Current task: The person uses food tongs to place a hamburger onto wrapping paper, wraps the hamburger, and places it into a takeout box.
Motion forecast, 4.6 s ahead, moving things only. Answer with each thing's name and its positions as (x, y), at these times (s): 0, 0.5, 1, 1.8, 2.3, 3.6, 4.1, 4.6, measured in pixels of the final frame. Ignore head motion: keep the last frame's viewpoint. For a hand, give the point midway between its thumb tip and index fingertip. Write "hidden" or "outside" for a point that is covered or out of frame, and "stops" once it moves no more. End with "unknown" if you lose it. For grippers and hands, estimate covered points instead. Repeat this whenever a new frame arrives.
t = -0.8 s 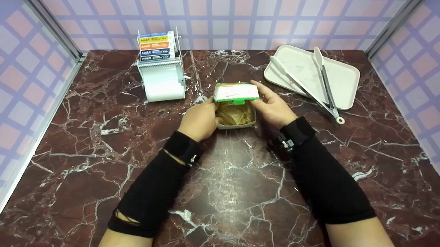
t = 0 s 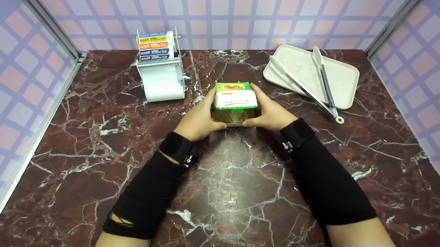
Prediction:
right hand: (245, 101) (242, 101) (241, 102) (239, 105) (237, 106) stops

